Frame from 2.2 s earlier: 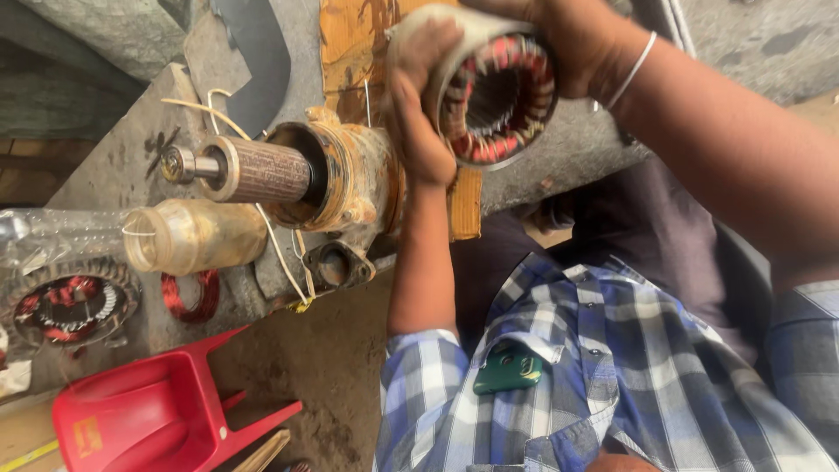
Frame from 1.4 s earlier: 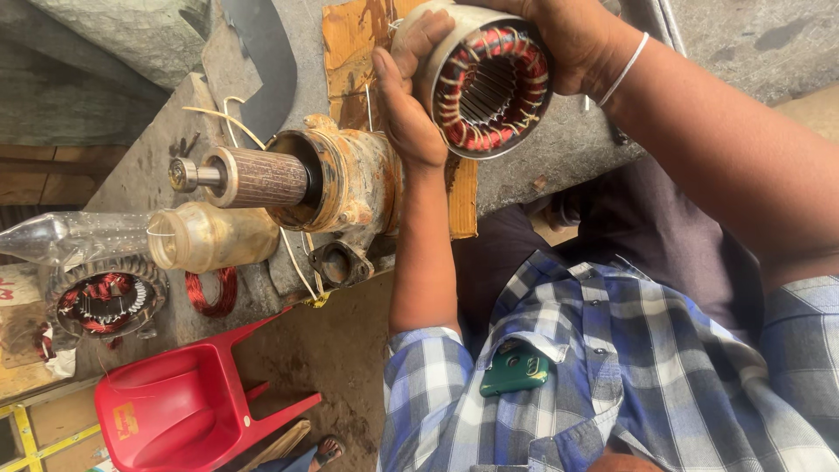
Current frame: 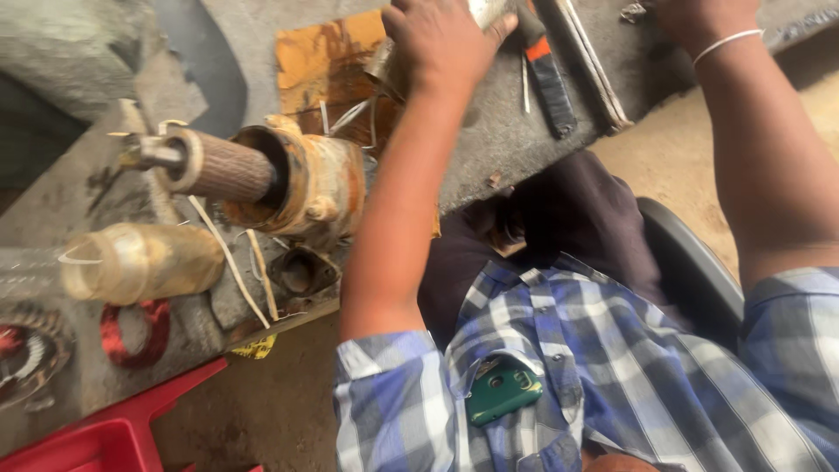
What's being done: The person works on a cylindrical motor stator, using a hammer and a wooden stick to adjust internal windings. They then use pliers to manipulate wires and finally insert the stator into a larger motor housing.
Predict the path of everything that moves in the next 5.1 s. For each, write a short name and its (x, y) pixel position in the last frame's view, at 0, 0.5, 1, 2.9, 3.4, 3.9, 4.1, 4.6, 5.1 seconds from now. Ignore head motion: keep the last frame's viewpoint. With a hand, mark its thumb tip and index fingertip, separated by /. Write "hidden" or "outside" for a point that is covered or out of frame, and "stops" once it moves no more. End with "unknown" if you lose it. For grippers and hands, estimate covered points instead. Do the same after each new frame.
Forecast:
cylindrical motor stator with copper windings: (439, 46) (466, 63) (464, 56) (446, 79) (441, 81) (444, 80) (440, 82) stops
green-handled screwdriver: hidden hidden (682, 117) (680, 1) stops
left hand: (507, 23)/outside outside/(423, 21) (455, 14)/(438, 6) (440, 52)/(441, 37) (430, 53)/(439, 39) stops

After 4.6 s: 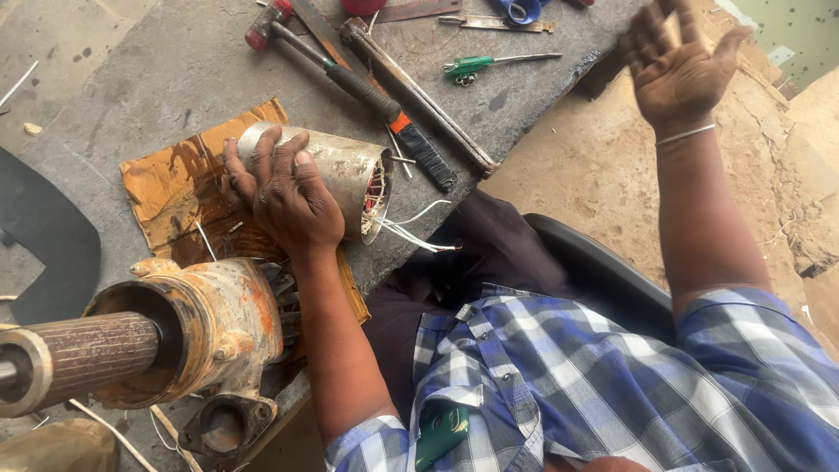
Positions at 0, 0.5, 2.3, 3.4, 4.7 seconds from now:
cylindrical motor stator with copper windings: (319, 180) (319, 175) (324, 175) (333, 160) (331, 161)
red-faced hammer with black grip: (328, 66) (328, 66) (517, 177) (447, 241) (443, 235)
left hand: (301, 157)/(307, 137) (302, 152)/(305, 134) (313, 149)/(309, 127) (317, 100)/(313, 101) (316, 97)/(311, 102)
right hand: (758, 29)/outside outside (499, 223)/(476, 249) (446, 245)/(429, 271) (440, 238)/(422, 266)

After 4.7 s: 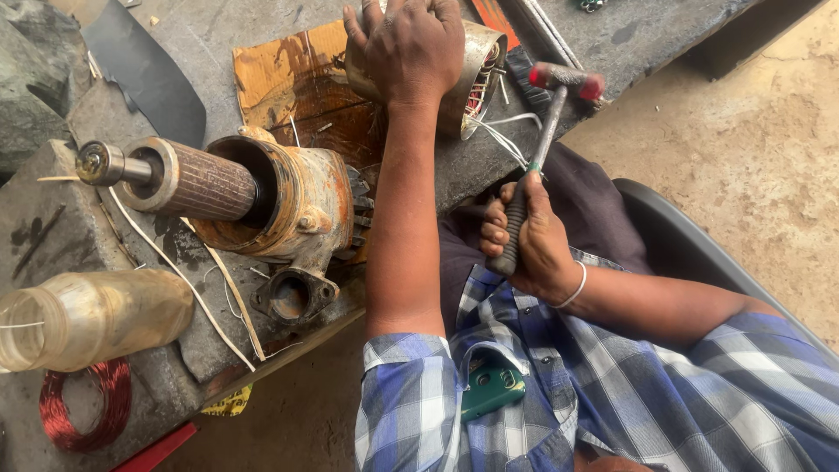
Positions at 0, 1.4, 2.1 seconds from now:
left hand: outside/(426, 5) (423, 30)/(424, 16) (418, 24)/(418, 18)
right hand: (530, 168)/(503, 196) outside (657, 27)/(666, 13)

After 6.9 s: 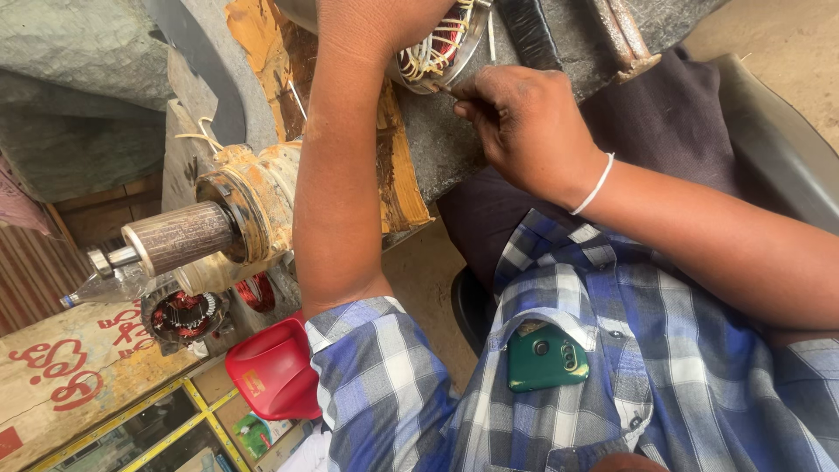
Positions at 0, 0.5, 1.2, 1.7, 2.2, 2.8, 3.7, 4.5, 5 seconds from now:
cylindrical motor stator with copper windings: hidden hidden (373, 51) (342, 54) (277, 25) (263, 34) (242, 53) (240, 45) (252, 47)
green-handled screwdriver: hidden hidden hidden hidden outside outside (242, 173) hidden hidden
flat brown stick-like blade: (454, 90) (447, 94) (472, 106) (570, 128) (501, 67) stops
right hand: (462, 106)/(465, 96) (461, 107)/(470, 100) (477, 124)/(484, 107) (622, 189)/(640, 186) outside outside (194, 230)/(328, 177) (165, 173)/(292, 162) (169, 126)/(272, 137)

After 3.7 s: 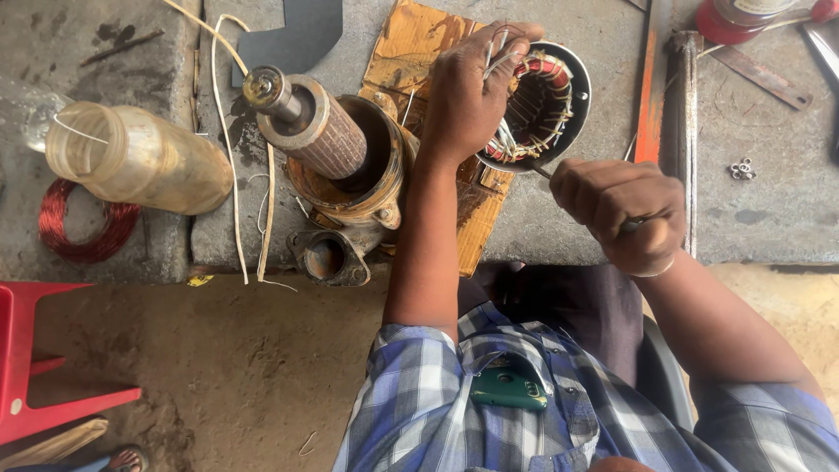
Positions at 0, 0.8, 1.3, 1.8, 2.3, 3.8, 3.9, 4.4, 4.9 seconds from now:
green-handled screwdriver: (583, 197) hidden hidden hidden (801, 141) stops
flat brown stick-like blade: (597, 228) (597, 228) (597, 228) (597, 228) (597, 228) (604, 203) (595, 200) (570, 188) (556, 185)
left hand: (520, 41)/(532, 29) (524, 43)/(535, 24) (522, 49)/(526, 40) (501, 47)/(502, 40) (517, 72)/(514, 69) (519, 61)/(530, 52) (518, 59)/(531, 44) (527, 51)/(539, 35) (528, 50)/(542, 42)
right hand: (667, 235)/(620, 239) (588, 166)/(586, 210) (560, 128)/(559, 179) (831, 129)/(819, 163) (784, 157)/(793, 145) (627, 212)/(649, 208) (620, 210)/(643, 204) (578, 205)/(586, 196) (561, 204)/(563, 190)

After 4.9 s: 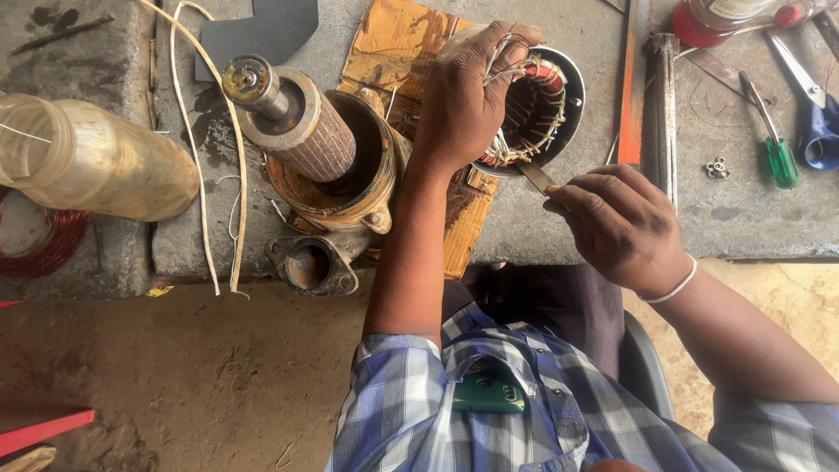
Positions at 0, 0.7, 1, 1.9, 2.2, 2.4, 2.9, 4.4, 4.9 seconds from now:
cylindrical motor stator with copper windings: (515, 100) (514, 101) (513, 102) (513, 110) (512, 109) (513, 107) (515, 120) (516, 152) (514, 151)
flat brown stick-like blade: (544, 182) (532, 169) (532, 164) (542, 174) hidden hidden hidden hidden hidden
left hand: (519, 43)/(531, 35) (523, 43)/(533, 35) (520, 39)/(527, 20) (528, 57)/(536, 47) (523, 64)/(531, 38) (522, 59)/(529, 41) (537, 93)/(547, 79) (571, 261)/(580, 197) (564, 172)/(563, 161)
right hand: (552, 202)/(556, 188) (527, 180)/(528, 167) (535, 176)/(532, 166) (543, 183)/(581, 155) (534, 171)/(575, 148) (534, 171)/(579, 148) (545, 207)/(556, 137) (546, 230)/(586, 150) (537, 222)/(584, 164)

